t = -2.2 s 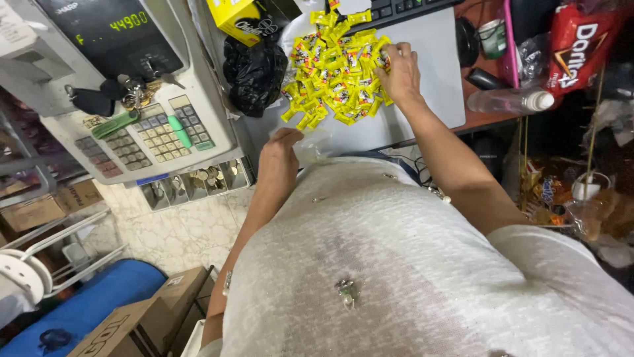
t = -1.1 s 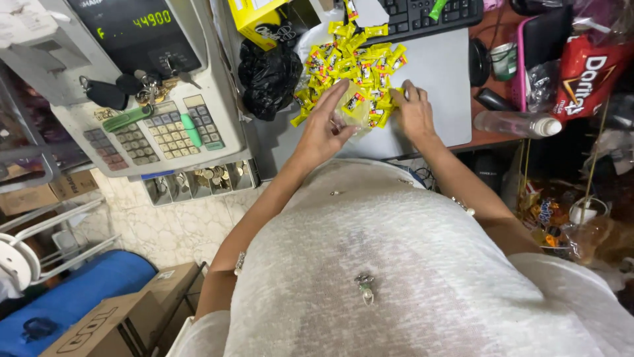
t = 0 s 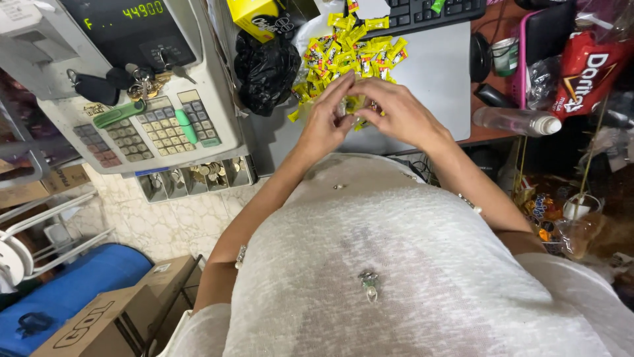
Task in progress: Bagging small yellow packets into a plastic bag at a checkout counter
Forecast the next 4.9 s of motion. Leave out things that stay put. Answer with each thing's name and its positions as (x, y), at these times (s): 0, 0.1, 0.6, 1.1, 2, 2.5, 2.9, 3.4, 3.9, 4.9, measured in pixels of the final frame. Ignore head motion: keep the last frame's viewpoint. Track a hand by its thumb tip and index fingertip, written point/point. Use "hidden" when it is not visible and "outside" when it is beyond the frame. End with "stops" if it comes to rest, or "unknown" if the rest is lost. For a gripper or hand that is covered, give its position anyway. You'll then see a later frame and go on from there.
clear plastic bag: (349, 103) (350, 100) (356, 96) (362, 96) (358, 96) (356, 96) (350, 92) (361, 94) (346, 89) (331, 100)
small green packet: (438, 6) (438, 6) (438, 6) (438, 6) (438, 6) (438, 6) (438, 6) (438, 6) outside (331, 102)
small yellow packet: hidden hidden (387, 99) (395, 87) hidden hidden hidden hidden hidden hidden
left hand: (352, 115)/(355, 75) (348, 118)/(352, 76) (347, 112)/(354, 73) (356, 112)/(363, 76) (351, 111)/(353, 75) (346, 115)/(353, 80) (342, 112)/(347, 77) (352, 111)/(360, 73) (343, 108)/(342, 72) (324, 119)/(320, 81)
right hand: (356, 116)/(347, 91) (372, 89)/(371, 71) (395, 106)/(386, 94) (378, 94)/(386, 79) (399, 103)/(402, 102) (357, 120)/(355, 116) (395, 75)/(387, 56) (367, 97)/(360, 81) (435, 35)/outside (392, 71)/(389, 67)

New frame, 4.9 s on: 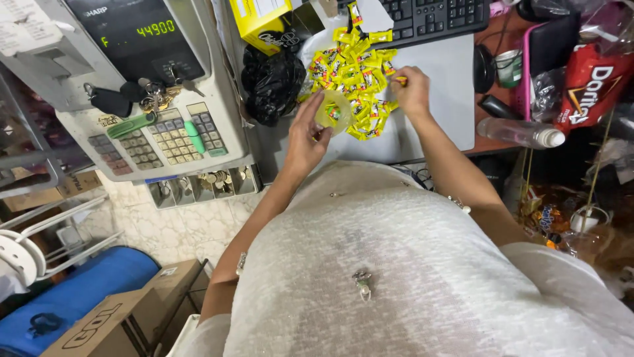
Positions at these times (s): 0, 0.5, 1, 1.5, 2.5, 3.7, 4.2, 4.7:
clear plastic bag: (334, 111) (342, 109) (338, 113) (352, 110) (349, 112) (347, 113) (339, 114) (351, 113)
left hand: (328, 129)/(324, 93) (341, 125)/(337, 88) (334, 131)/(329, 96) (347, 130)/(344, 92) (341, 133)/(336, 93) (339, 131)/(338, 93) (330, 129)/(324, 93) (342, 131)/(341, 94)
right hand: (396, 81)/(393, 77) (344, 111)/(344, 102) (382, 116)/(378, 113) (382, 94)/(375, 91) (384, 126)/(379, 121) (389, 104)/(402, 103) (365, 134)/(367, 121) (368, 111)/(385, 102)

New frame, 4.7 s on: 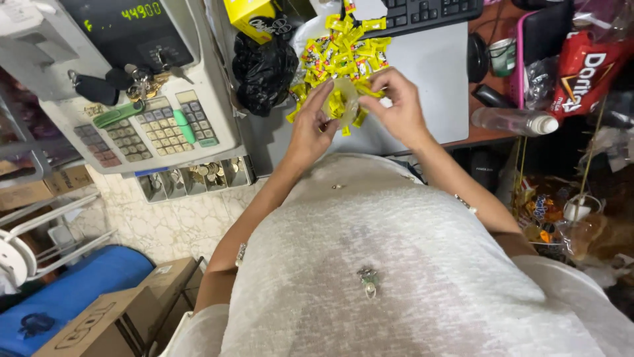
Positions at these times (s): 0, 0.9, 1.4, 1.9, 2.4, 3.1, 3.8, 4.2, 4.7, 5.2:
bunch of small yellow packets: hidden (384, 73) (355, 88) hidden hidden hidden hidden hidden hidden hidden
left hand: (333, 120)/(331, 81) (325, 121)/(316, 82) (345, 115)/(341, 74) (343, 118)/(342, 78) (333, 120)/(329, 81) (339, 113)/(337, 74) (338, 117)/(335, 76) (331, 119)/(325, 79) (335, 118)/(329, 78) (328, 90)/(327, 99)
right hand: (359, 98)/(376, 89) (383, 79)/(384, 70) (356, 96)/(359, 82) (350, 111)/(342, 95) (373, 71)/(375, 49) (354, 103)/(358, 81) (354, 93)/(367, 75) (381, 102)/(381, 101) (353, 114)/(334, 111) (339, 96)/(350, 102)

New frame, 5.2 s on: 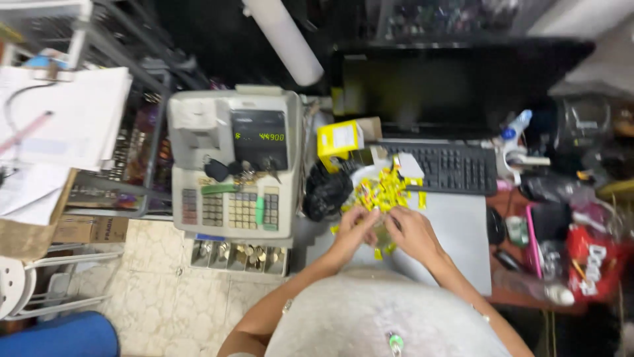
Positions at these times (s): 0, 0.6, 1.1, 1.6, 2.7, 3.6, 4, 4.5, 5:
clear plastic bag: (381, 228) (357, 195) (363, 192) (381, 244) (378, 229) (389, 237) (474, 208) stops
white pack of plastic bags: (367, 176) (367, 176) (367, 176) (367, 176) (367, 176) (367, 176) (367, 176) (365, 177) (411, 159)
left hand: (377, 212)/(374, 219) (364, 202)/(365, 205) (366, 201)/(379, 209) (374, 221)/(388, 216) (375, 222)/(376, 224) (372, 245)/(377, 228) (359, 238)/(361, 227) (353, 228)/(355, 220) (363, 203)/(365, 198)
right hand: (385, 218)/(392, 224) (397, 234)/(404, 255) (395, 223)/(389, 211) (393, 222)/(388, 223) (384, 220)/(382, 222) (417, 228)/(415, 225) (419, 202)/(420, 195) (372, 172)/(382, 168) (438, 160)/(441, 160)

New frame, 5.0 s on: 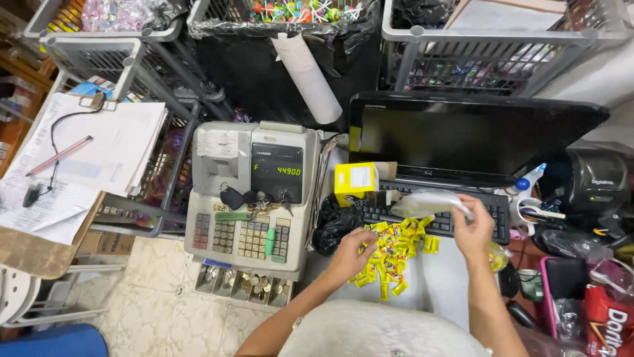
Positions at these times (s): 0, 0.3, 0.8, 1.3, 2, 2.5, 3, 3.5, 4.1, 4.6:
white pack of plastic bags: (426, 205) (393, 249) (354, 238) (353, 225) (361, 222) (371, 236) (372, 236) (377, 237) (382, 255) (338, 150)
left hand: (376, 244)/(378, 239) (398, 254)/(393, 233) (355, 234)/(355, 225) (348, 223)/(348, 218) (360, 227)/(359, 221) (370, 234)/(360, 234) (369, 237)/(368, 233) (380, 246)/(376, 233) (376, 253)/(382, 251) (337, 184)/(345, 168)
right hand: (453, 207)/(456, 208) (401, 236)/(402, 227) (363, 289)/(362, 258) (393, 252)/(389, 252) (378, 263)/(371, 257) (386, 260)/(378, 256) (381, 261)/(379, 262) (384, 258)/(386, 260) (390, 256)/(388, 258) (437, 271)/(436, 274)

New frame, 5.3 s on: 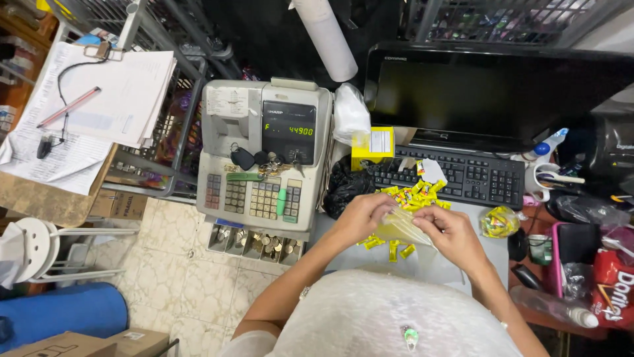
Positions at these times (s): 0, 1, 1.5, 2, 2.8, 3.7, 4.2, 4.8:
clear plastic bag: (404, 226) (402, 228) (379, 256) (368, 245) (404, 240) (388, 216) (394, 222) (397, 227)
left hand: (391, 207)/(397, 205) (399, 235)/(388, 217) (360, 255)/(370, 267) (364, 239)/(374, 234) (399, 238)/(411, 216) (380, 231)/(385, 204) (385, 234)/(390, 205) (388, 239)/(395, 211)
right hand: (417, 219)/(414, 214) (394, 247)/(409, 216) (418, 212)/(424, 204) (423, 211)/(424, 204) (406, 237)/(403, 231) (400, 201)/(411, 201) (447, 230)/(438, 208) (444, 226)/(451, 217)

